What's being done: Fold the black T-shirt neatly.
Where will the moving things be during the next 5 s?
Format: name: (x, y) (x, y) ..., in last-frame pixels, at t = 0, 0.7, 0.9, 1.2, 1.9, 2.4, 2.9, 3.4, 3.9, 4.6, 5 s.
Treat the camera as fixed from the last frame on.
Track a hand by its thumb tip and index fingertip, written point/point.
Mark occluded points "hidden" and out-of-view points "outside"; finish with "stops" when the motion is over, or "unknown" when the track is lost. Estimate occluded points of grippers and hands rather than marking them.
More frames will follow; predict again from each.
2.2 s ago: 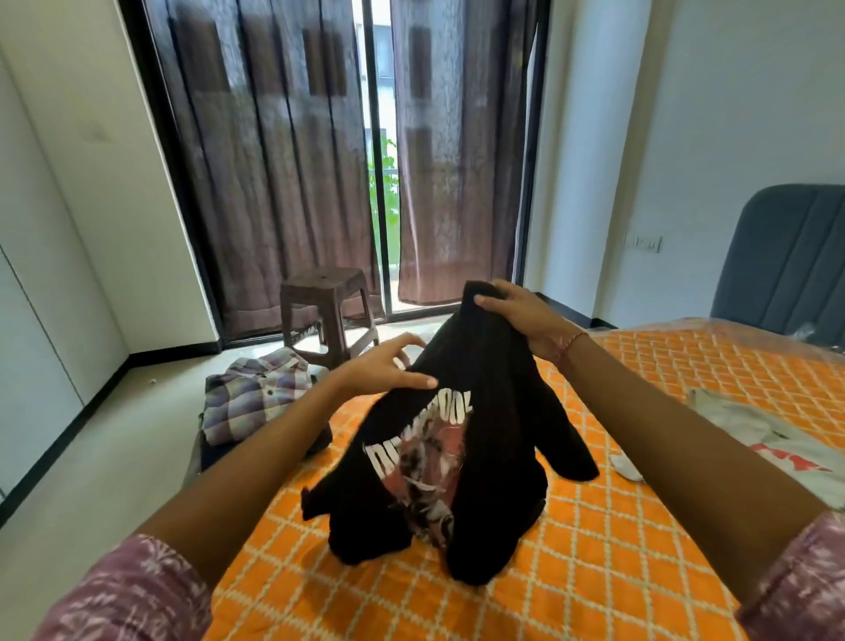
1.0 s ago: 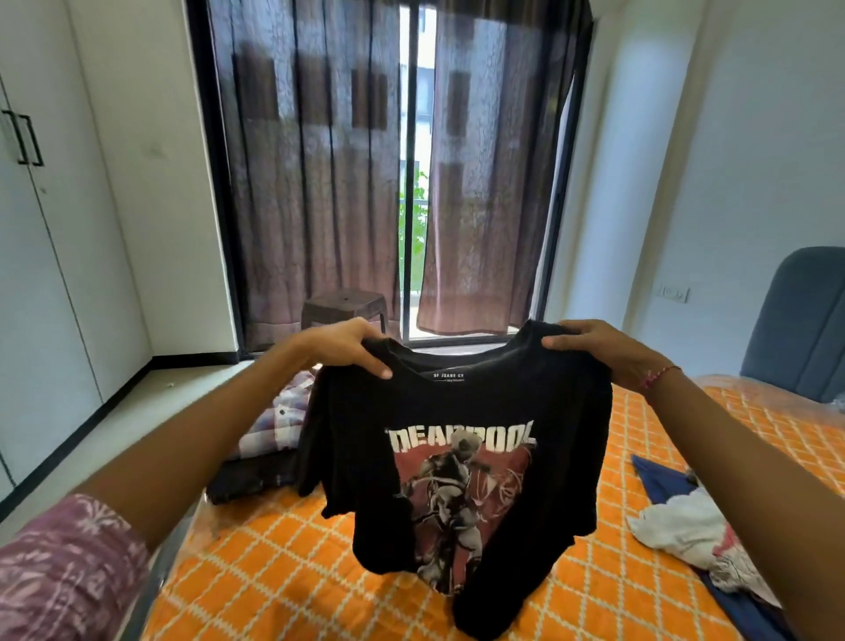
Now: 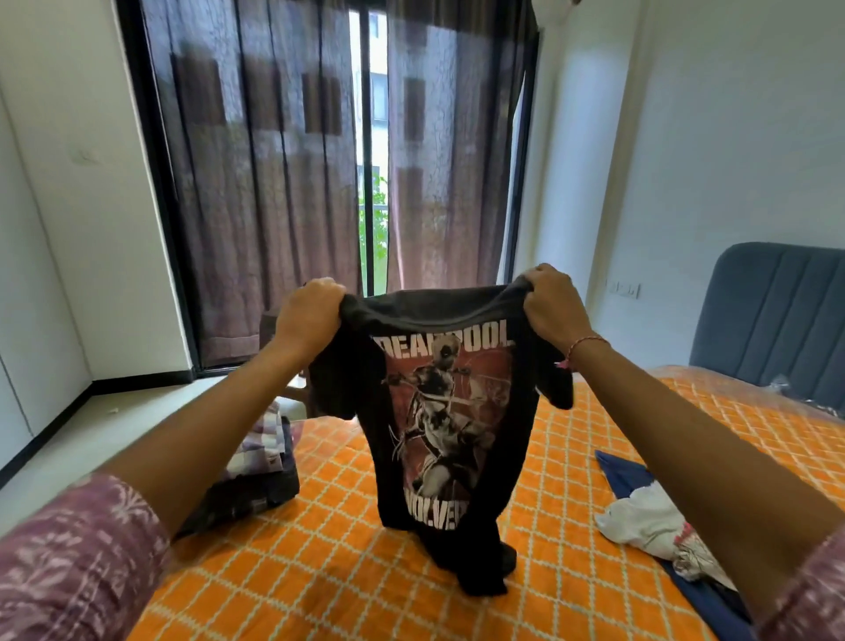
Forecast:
black Deadpool T-shirt: (442, 416) (433, 381) (443, 298) (441, 306) (436, 495) (441, 516) (441, 614) (441, 609) (452, 620) (443, 600) (428, 606)
left hand: (332, 297)/(338, 300) (385, 274)/(399, 277) (393, 213)/(406, 213) (385, 300)/(393, 280) (358, 602)/(351, 565) outside outside outside/(512, 625) (360, 607)/(339, 573) (198, 618)/(205, 639) (202, 623)/(186, 636)
right hand: (537, 287)/(522, 289) (490, 284)/(475, 274) (503, 222)/(488, 206) (509, 296)/(493, 277) (532, 622)/(521, 577) outside outside outside (454, 618)/(463, 577) (339, 640)/(357, 588) outside

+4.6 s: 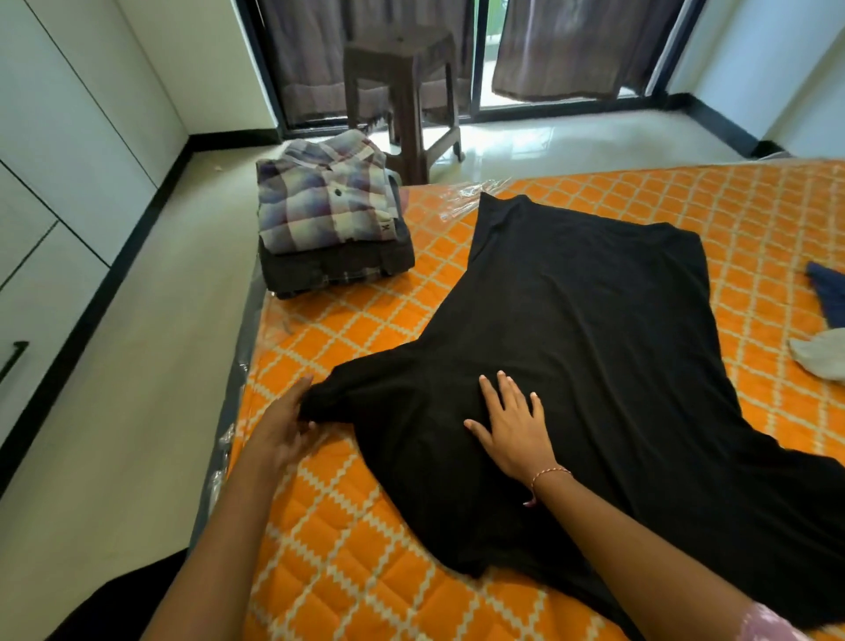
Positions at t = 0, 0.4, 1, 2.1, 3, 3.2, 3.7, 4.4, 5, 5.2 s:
black Deadpool T-shirt: (588, 403) (574, 408) (578, 411) (572, 316) (556, 323) (551, 322) (564, 350) (575, 392) (605, 417) (611, 415)
left hand: (328, 373)/(337, 390) (332, 377)/(320, 386) (349, 369)/(332, 377) (486, 223)/(478, 225) (477, 201)/(472, 201) (475, 218)/(466, 214) (450, 307)/(438, 309) (371, 378)/(384, 360) (456, 461)/(460, 412) (462, 459)/(462, 448)
right hand: (466, 414)/(483, 372) (388, 503)/(409, 463) (385, 520)/(404, 505) (497, 248)/(510, 227) (682, 246)/(703, 237) (579, 228)/(585, 217) (443, 280)/(450, 263) (368, 346)/(358, 368) (503, 426)/(512, 394) (474, 414)/(474, 381)

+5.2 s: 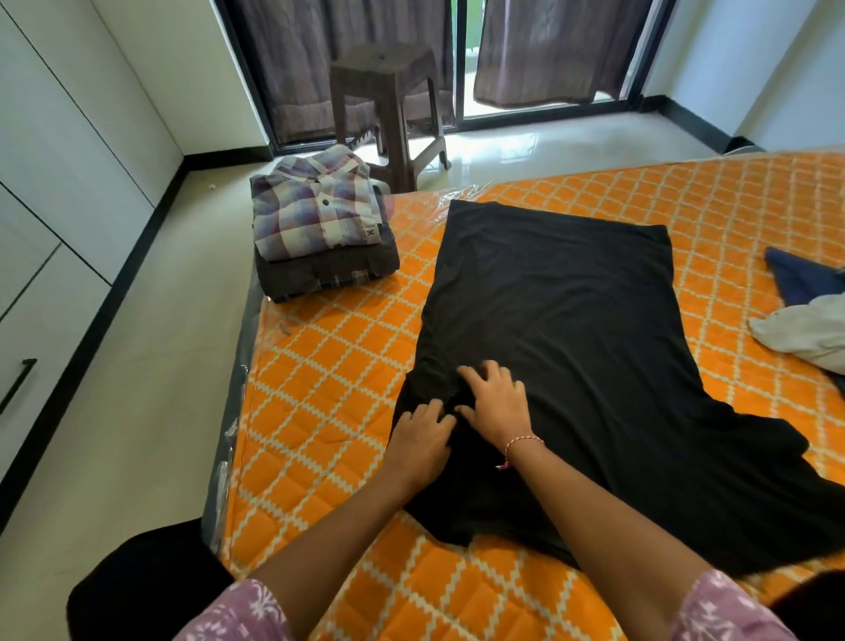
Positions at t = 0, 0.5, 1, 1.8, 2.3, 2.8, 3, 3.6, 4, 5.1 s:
black Deadpool T-shirt: (581, 390) (578, 388) (596, 403) (592, 410) (578, 314) (571, 316) (576, 320) (576, 337) (577, 366) (593, 395)
left hand: (447, 437)/(448, 427) (415, 463)/(429, 424) (440, 511)/(451, 475) (497, 360)/(493, 352) (465, 234)/(481, 237) (494, 214)/(487, 222) (526, 218)/(513, 230) (514, 236)/(505, 235) (508, 309)/(500, 312) (476, 522)/(483, 494)
right hand: (459, 397)/(458, 367) (488, 357)/(491, 384) (567, 369)/(560, 376) (565, 339)/(564, 340) (473, 239)/(478, 235) (553, 220)/(551, 215) (560, 237)/(558, 237) (570, 253)/(563, 253) (542, 315)/(547, 319) (626, 471)/(639, 458)

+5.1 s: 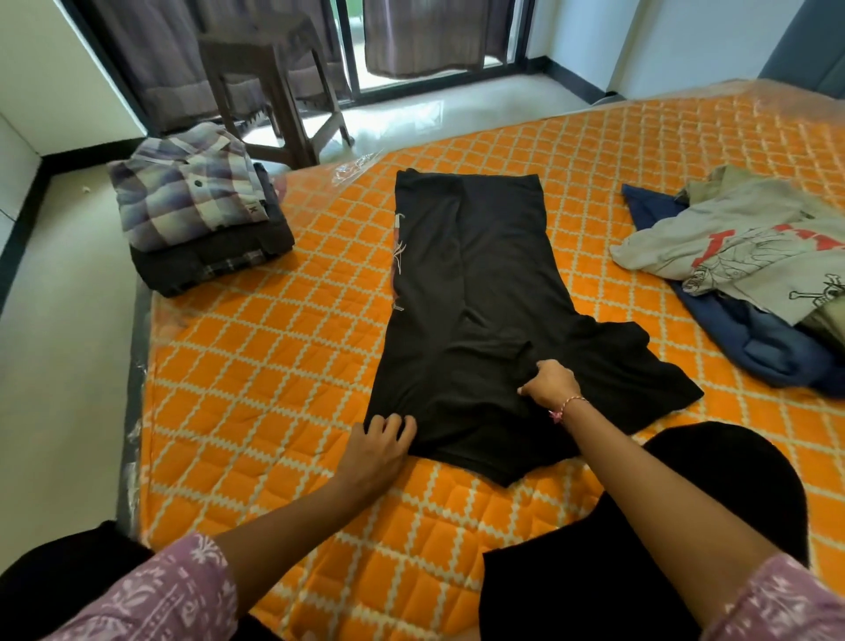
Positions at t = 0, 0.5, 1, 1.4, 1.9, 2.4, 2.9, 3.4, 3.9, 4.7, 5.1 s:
black Deadpool T-shirt: (482, 330) (485, 332) (482, 334) (469, 327) (453, 326) (449, 328) (447, 342) (453, 283) (453, 268) (450, 290) (448, 305)
left hand: (395, 463)/(399, 438) (516, 395)/(506, 355) (561, 367)/(537, 358) (452, 330)/(464, 339) (407, 326)/(411, 329) (385, 353)/(382, 339) (429, 326)/(427, 299) (489, 230)/(483, 216) (474, 199)/(477, 194) (449, 207)/(432, 196) (456, 291)/(441, 296)
right hand: (516, 390)/(529, 377) (637, 377)/(686, 385) (624, 346)/(631, 345) (457, 368)/(442, 332) (407, 395)/(404, 352) (435, 408)/(435, 406) (470, 326)/(463, 328) (502, 208)/(503, 218) (466, 160)/(471, 160) (478, 197)/(489, 186) (475, 235)/(486, 220)

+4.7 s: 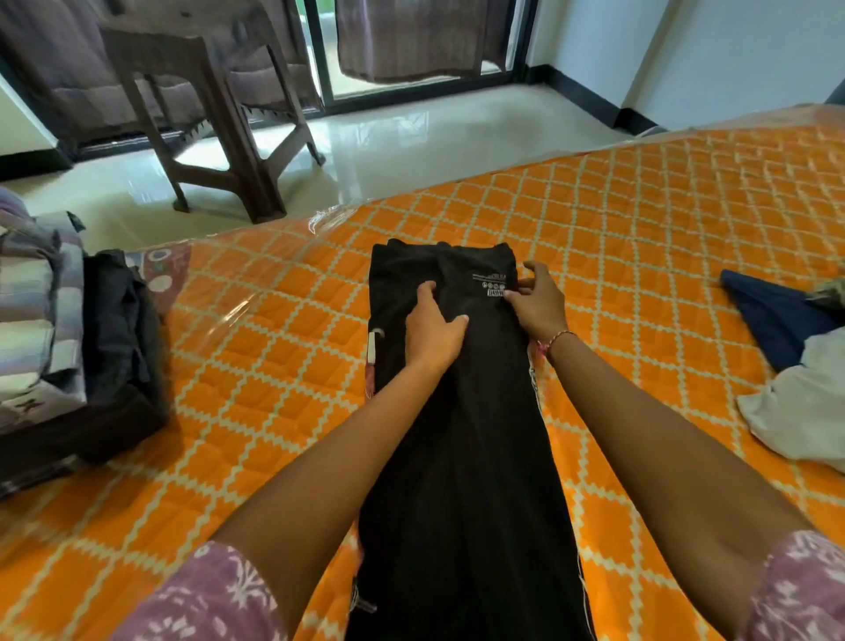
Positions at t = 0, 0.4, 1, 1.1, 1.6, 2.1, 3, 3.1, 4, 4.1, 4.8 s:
black Deadpool T-shirt: (462, 463) (468, 545) outside outside (454, 469) (459, 430) outside outside outside outside outside
left hand: (462, 322)/(431, 297) (489, 552)/(457, 542) outside/(397, 590) (426, 624)/(396, 547) (386, 318)/(355, 310) (400, 276)/(396, 265) (369, 555)/(385, 525) (365, 567)/(395, 520) outside outside outside
right hand: (506, 297)/(522, 274) (511, 385)/(526, 349) outside/(468, 560) outside/(472, 553) (529, 307)/(538, 309) (480, 283)/(479, 284) (569, 543)/(541, 501) (569, 558)/(533, 505) outside outside outside

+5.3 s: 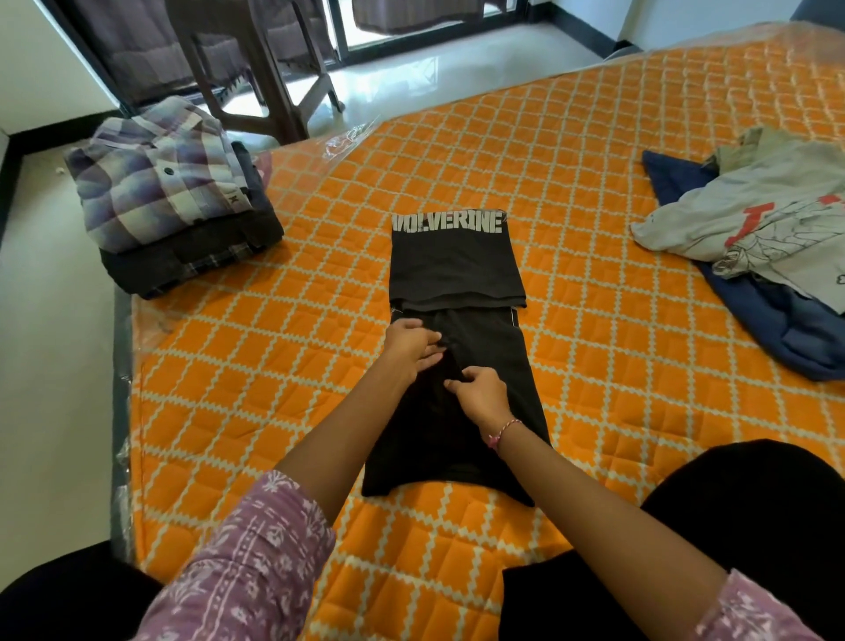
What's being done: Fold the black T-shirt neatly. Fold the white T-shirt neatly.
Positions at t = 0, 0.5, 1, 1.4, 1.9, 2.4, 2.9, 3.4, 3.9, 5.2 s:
black Deadpool T-shirt: (456, 354) (457, 355) (454, 359) (470, 375) (469, 328) (471, 330) (471, 332) (386, 327) (232, 362) hidden
left hand: (437, 336)/(431, 326) (402, 396)/(420, 363) (399, 428)/(437, 394) (415, 427)/(418, 449) (414, 301)/(412, 308) (406, 279)/(397, 271) (429, 328)/(421, 327) (337, 337)/(329, 317) (160, 378)/(162, 365) (741, 268)/(751, 237)
right hand: (445, 378)/(449, 378) (503, 409)/(484, 376) (520, 444)/(467, 408) (510, 412)/(499, 411) (531, 303)/(524, 313) (533, 288)/(536, 289) (507, 320)/(502, 327) (417, 315)/(423, 281) (274, 332)/(275, 318) (827, 297)/outside

